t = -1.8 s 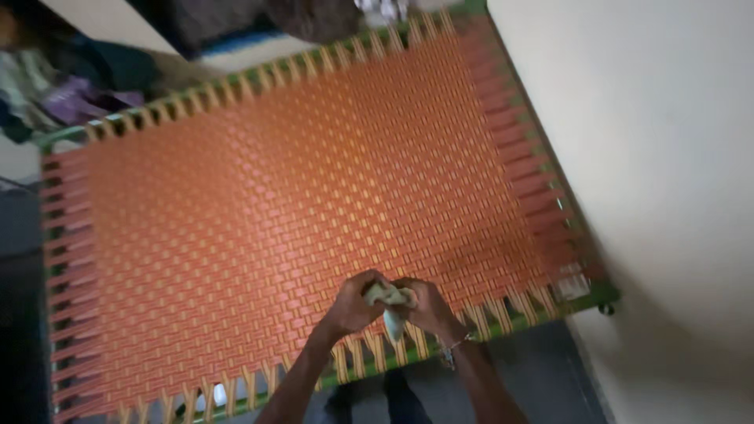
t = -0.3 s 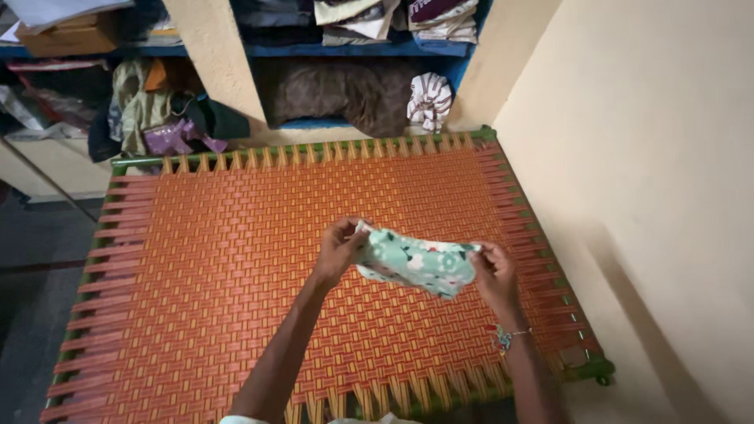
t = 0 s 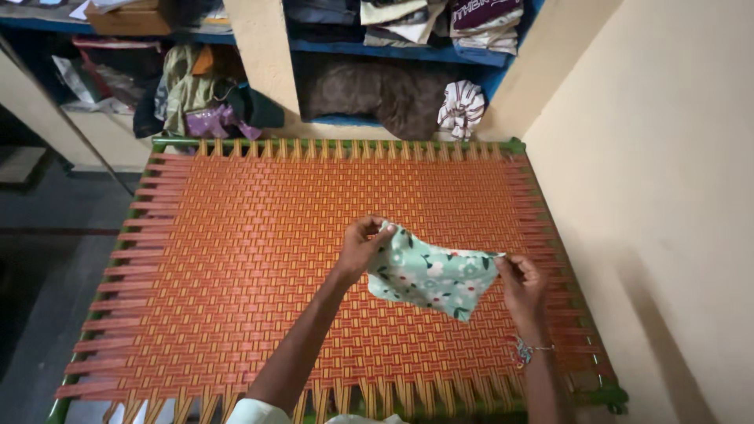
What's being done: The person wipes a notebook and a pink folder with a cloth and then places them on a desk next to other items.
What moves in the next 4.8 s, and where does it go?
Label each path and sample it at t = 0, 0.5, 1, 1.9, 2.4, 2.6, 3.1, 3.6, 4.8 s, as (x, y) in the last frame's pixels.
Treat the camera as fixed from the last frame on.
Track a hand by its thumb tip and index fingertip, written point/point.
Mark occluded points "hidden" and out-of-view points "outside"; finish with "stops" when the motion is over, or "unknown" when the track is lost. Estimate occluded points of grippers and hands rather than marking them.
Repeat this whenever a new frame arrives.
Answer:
mint green floral cloth: (431, 274) (436, 269) (435, 263) (461, 272) (444, 259) (449, 230) (435, 273) (466, 266) (453, 272)
left hand: (392, 229)/(391, 232) (378, 240)/(380, 239) (404, 220)/(402, 220) (388, 227)/(391, 229) (415, 227)/(412, 229) (455, 253)/(450, 247) (446, 249)/(446, 246) (449, 282)/(451, 273) (439, 273)/(431, 254)
right hand: (500, 260)/(497, 262) (506, 274)/(505, 268) (493, 247)/(493, 244) (546, 276)/(546, 270) (496, 254)/(493, 252) (460, 260)/(458, 253) (485, 257)/(504, 226) (491, 242)/(492, 239) (466, 278)/(471, 266)

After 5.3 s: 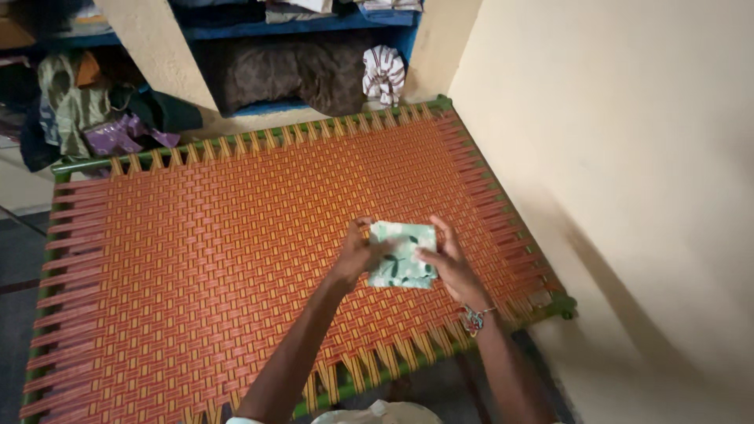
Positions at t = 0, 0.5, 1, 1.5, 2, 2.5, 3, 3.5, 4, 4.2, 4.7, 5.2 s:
mint green floral cloth: (402, 254) (437, 360) outside outside outside outside outside outside outside stops
left hand: (389, 239)/(371, 223) (415, 365)/(428, 337) outside outside outside unknown
right hand: (421, 247)/(429, 224) (446, 376)/(459, 349) outside outside outside unknown

